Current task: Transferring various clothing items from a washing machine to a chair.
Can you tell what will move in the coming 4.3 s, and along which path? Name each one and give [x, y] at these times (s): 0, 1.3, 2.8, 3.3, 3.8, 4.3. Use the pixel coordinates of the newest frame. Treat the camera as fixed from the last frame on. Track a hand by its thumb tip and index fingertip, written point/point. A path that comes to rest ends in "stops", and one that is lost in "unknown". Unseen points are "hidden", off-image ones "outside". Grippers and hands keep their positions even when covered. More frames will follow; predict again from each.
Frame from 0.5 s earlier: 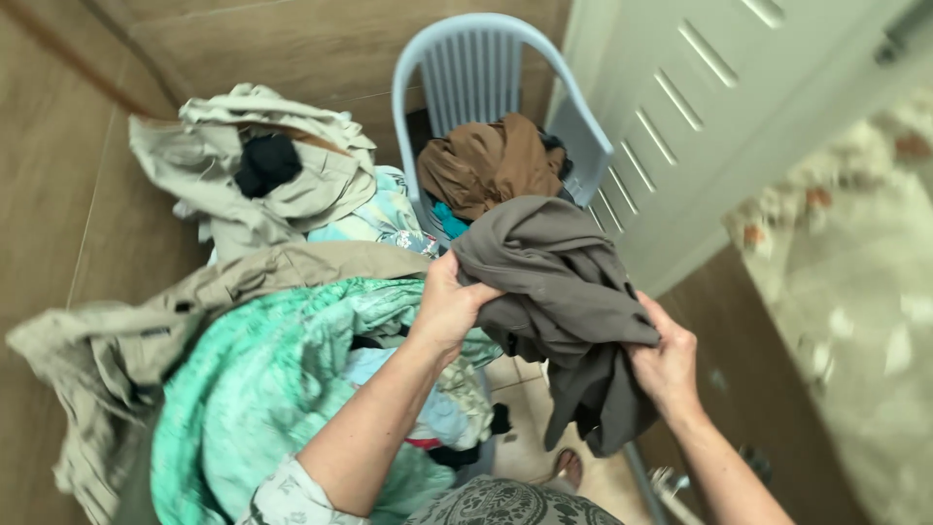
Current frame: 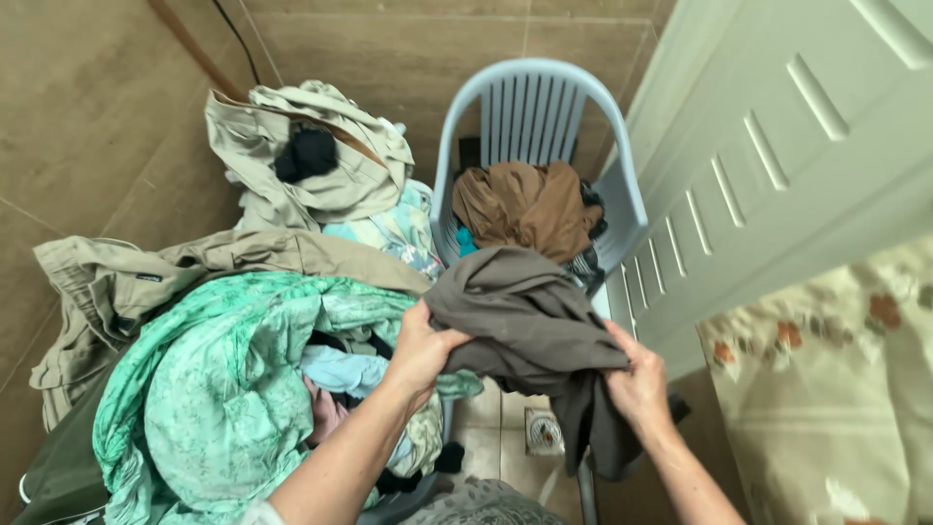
dark gray drawstring pants: [532, 332] [526, 155] [506, 168] stops
left hand: [477, 327]/[473, 294] [530, 164]/[520, 137] [513, 303]/[535, 255] [483, 359]/[519, 311] [460, 444]/[517, 418] outside
right hand: [607, 357]/[605, 318] [544, 163]/[546, 149] [532, 283]/[529, 262] [515, 343]/[515, 322] [497, 452]/[510, 422] outside

